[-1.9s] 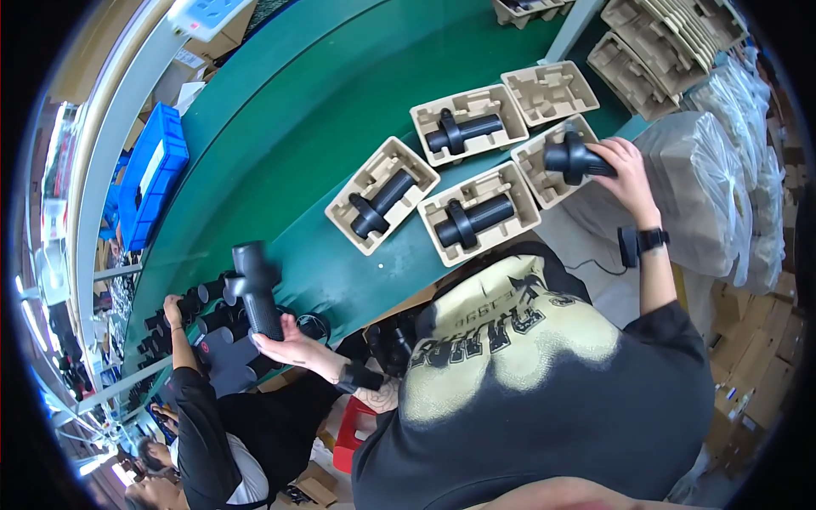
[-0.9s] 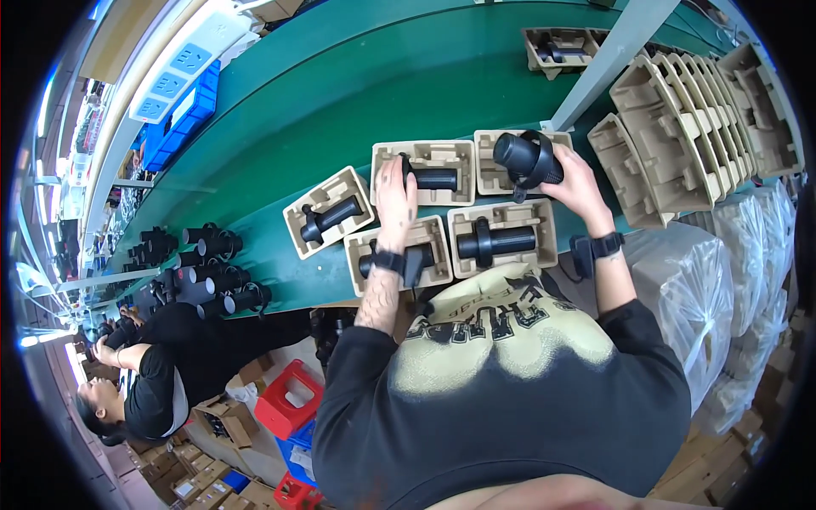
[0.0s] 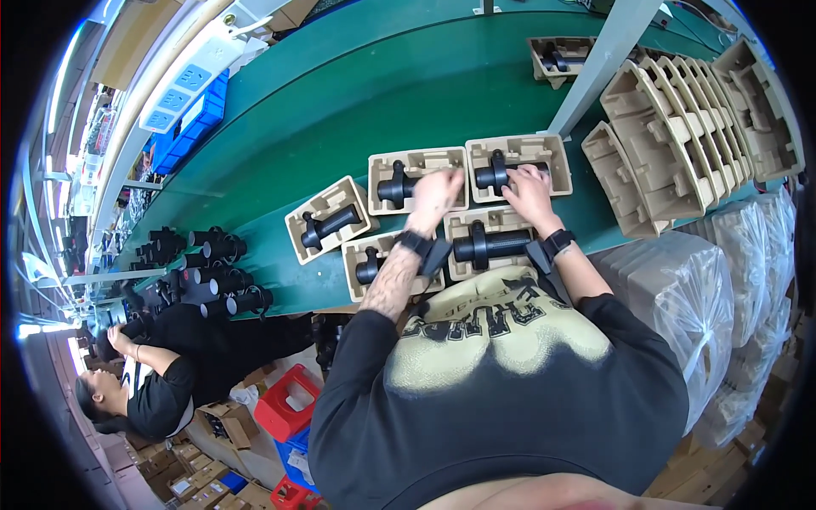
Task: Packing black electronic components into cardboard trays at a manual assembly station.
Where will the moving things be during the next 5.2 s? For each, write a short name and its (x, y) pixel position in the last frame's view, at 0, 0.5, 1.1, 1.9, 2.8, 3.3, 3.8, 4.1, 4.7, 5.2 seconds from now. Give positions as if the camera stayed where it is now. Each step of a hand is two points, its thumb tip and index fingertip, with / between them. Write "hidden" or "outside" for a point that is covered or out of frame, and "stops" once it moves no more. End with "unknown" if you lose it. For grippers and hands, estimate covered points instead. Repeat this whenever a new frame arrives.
black cylindrical component: (491, 244) (491, 244) (491, 244) (491, 244) (491, 244) (491, 244) (491, 244) (483, 223) (284, 122) (302, 120)
black cylindrical component: (507, 173) (497, 177) (493, 131) (521, 72) (539, 77) (550, 83) (548, 59) stops
cardboard tray with black component: (328, 219) (329, 219) (323, 187) (358, 117) (373, 127) (381, 115) (395, 90) stops
cardboard tray with black component: (416, 181) (423, 180) (399, 146) (441, 91) (458, 97) (467, 95) (476, 69) stops
molded cardboard tray: (518, 167) (518, 173) (492, 127) (520, 70) (539, 76) (550, 78) (549, 57) stops
cardboard tray with black component: (383, 265) (383, 265) (383, 265) (383, 265) (383, 265) (383, 265) (383, 265) (394, 264) (235, 171) (260, 161)
molded cardboard tray: (495, 241) (495, 241) (495, 241) (495, 241) (495, 241) (495, 241) (523, 227) (491, 218) (292, 127) (325, 121)
left hand: (463, 174)/(453, 181) (396, 160)/(388, 170) (357, 167)/(344, 166) (409, 103)/(391, 83) (425, 101)/(411, 97) (433, 99)/(417, 90) (424, 221)/(420, 232) (450, 235)/(434, 244) (257, 148)/(249, 148) (312, 138)/(302, 134)
right hand: (507, 195)/(511, 180) (503, 167)/(508, 159) (443, 142)/(452, 139) (477, 80)/(483, 79) (497, 86)/(503, 89) (509, 93)/(517, 86) (565, 222)/(568, 203) (534, 216)/(540, 212) (494, 214)/(501, 193) (482, 221)/(490, 200)

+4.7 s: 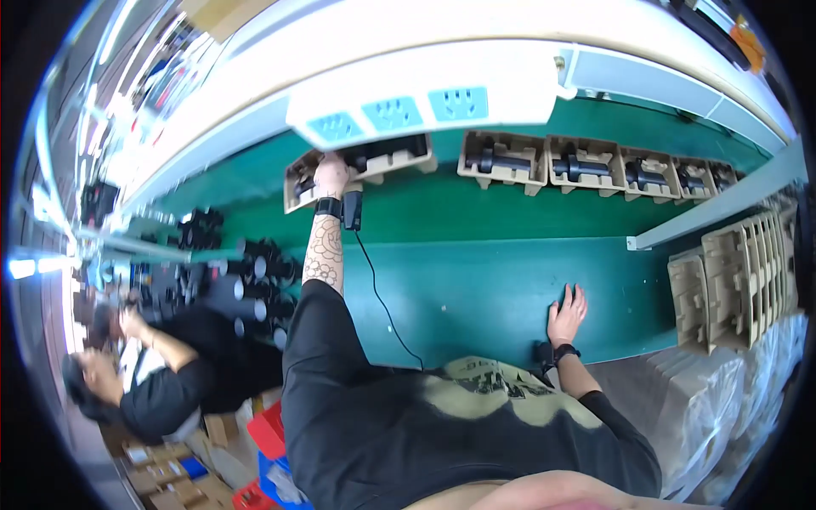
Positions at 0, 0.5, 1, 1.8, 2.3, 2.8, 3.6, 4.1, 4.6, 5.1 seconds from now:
black cylindrical component: (386, 149) (415, 160) (449, 175) stops
cardboard tray with black component: (312, 178) (344, 177) (371, 181) stops
molded cardboard tray: (389, 156) (424, 162) (450, 170) stops
stack of cardboard trays: (799, 255) (799, 255) (799, 255) hidden hidden hidden (729, 346) (728, 333) (690, 269) (579, 264)
left hand: (345, 164)/(335, 160) (402, 173)/(392, 164) (481, 307)/(475, 283) (475, 305)/(466, 280) (465, 326)/(466, 302) (486, 321)/(487, 297) (695, 297)/(704, 249) (710, 250)/(713, 226) (683, 227)/(684, 203) (508, 251)/(513, 230)

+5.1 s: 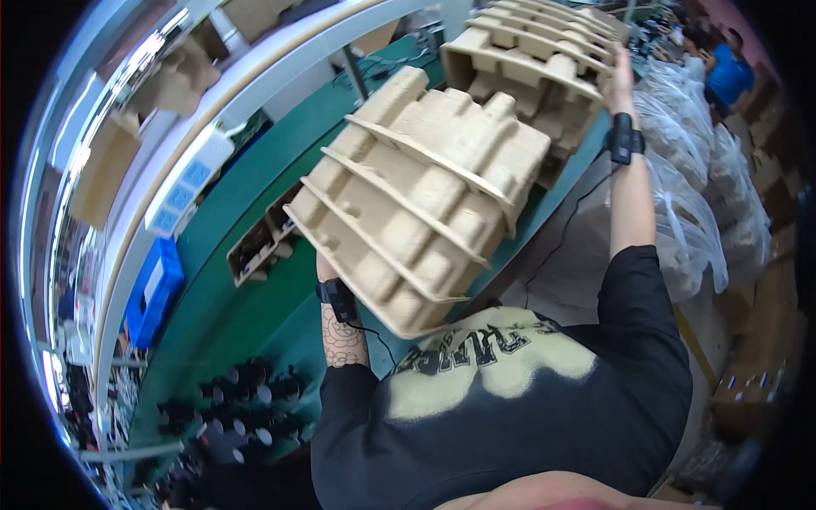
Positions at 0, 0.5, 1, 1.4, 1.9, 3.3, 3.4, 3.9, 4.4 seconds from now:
stack of cardboard trays: (418, 201) (353, 312) (324, 336) (329, 355) hidden hidden hidden hidden hidden
empty cardboard tray: hidden hidden hidden hidden (305, 342) (276, 327) stops
empty cardboard tray: hidden hidden hidden hidden hidden (353, 360) (353, 358) (329, 298) (347, 349)
left hand: (348, 227)/(344, 213) (316, 295)/(316, 283) (326, 386)/(341, 393) (300, 392)/(307, 394) (268, 379)/(267, 374) (316, 386)/(318, 399) (314, 379)/(318, 392) (301, 387)/(318, 386) (317, 382)/(324, 396)
right hand: (621, 44)/(611, 39) (368, 240)/(352, 211) (378, 259)/(369, 259) (355, 306)/(338, 292) (343, 304)/(325, 272) (399, 326)/(377, 306) (400, 324)/(381, 299) (363, 260)/(353, 238) (389, 308)/(371, 285)

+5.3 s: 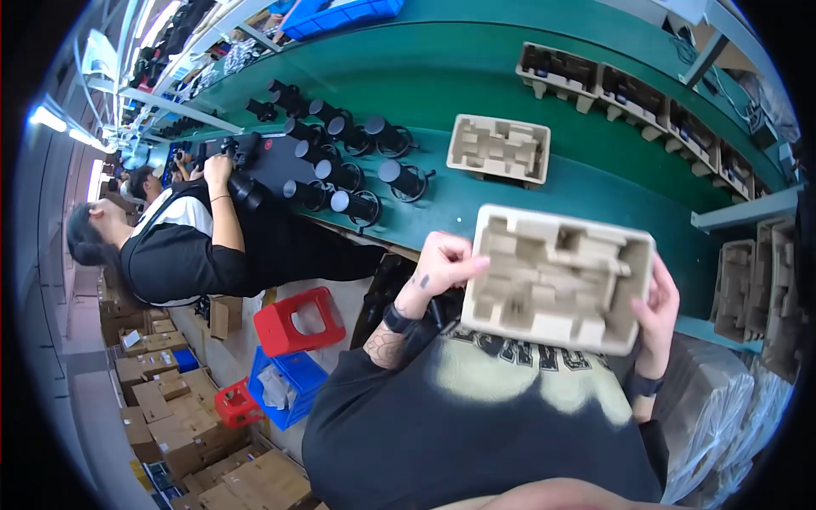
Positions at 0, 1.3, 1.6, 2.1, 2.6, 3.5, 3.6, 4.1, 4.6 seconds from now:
empty cardboard tray: (544, 226) (544, 226) (544, 226) (544, 226) (544, 226) (544, 226) (544, 226) (476, 212) (481, 204)
empty cardboard tray: hidden (557, 271) (575, 259) (598, 221) (590, 160) (580, 158) stops
empty cardboard tray: (558, 278) (511, 266) (535, 239) (500, 184) (457, 206) (619, 200) (662, 219) (655, 184) (682, 207)
left hand: (485, 257)/(464, 273) (545, 266)/(548, 258) (548, 249)/(554, 243) (478, 184)/(479, 159) (444, 210)/(443, 194) (611, 255)/(626, 239) (574, 217)/(588, 191) (432, 226)/(424, 209) (443, 208)/(421, 195)
right hand: (624, 268)/(637, 226) (569, 310)/(569, 223) (566, 302)/(568, 214) (612, 277)/(637, 202) (620, 198)/(626, 168) (646, 254)/(661, 230) (685, 264)/(687, 250) (669, 221)/(670, 213) (685, 227)/(698, 214)

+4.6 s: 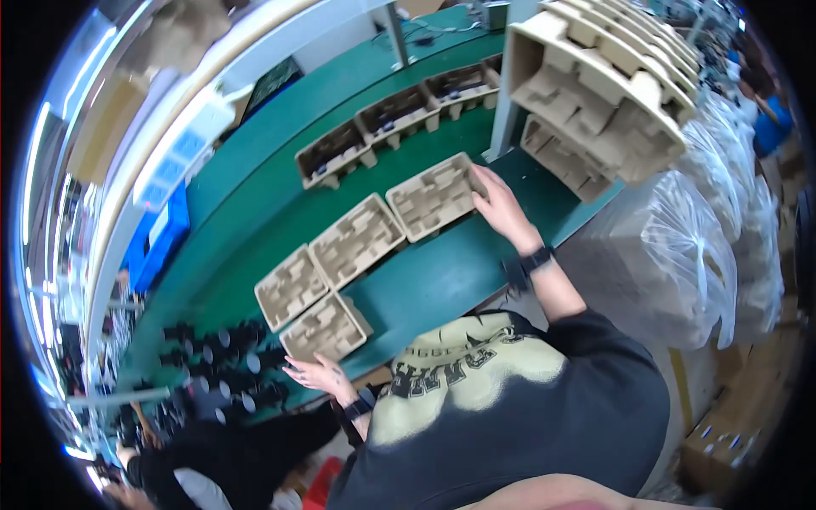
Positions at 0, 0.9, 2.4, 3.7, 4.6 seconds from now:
empty cardboard tray: (325, 331) (312, 342) stops
empty cardboard tray: (597, 105) (536, 145) (379, 294) stops
small stack of cardboard trays: hidden (645, 74) (635, 91) (632, 73) (449, 264)
left hand: (308, 354)/(286, 359) (404, 125)/(391, 103) (446, 271)/(459, 251) (483, 242)/(491, 203) (410, 235)/(423, 217)
right hand: (477, 191)/(477, 169) (650, 268)/(658, 192) (689, 116)/(705, 108) (690, 126)/(708, 118) (609, 225)/(590, 189)

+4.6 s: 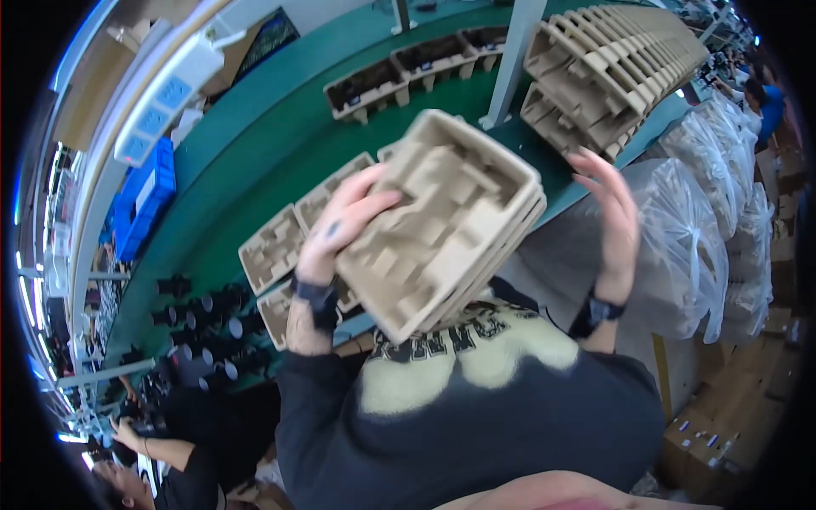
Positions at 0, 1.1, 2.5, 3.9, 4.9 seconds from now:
small stack of cardboard trays: (436, 224) (491, 182) (481, 110) (496, 193) (739, 115)
empty cardboard tray: hidden hidden (322, 140) (345, 235) (426, 180)
left hand: (395, 193)/(408, 175) (435, 205)/(426, 231) (255, 218)/(259, 199) (307, 277)/(307, 279) (368, 222)/(367, 226)
right hand: (608, 190)/(588, 153) (588, 184)/(580, 160) (538, 118)/(553, 88) (557, 204)/(566, 173) (753, 210)/(766, 194)

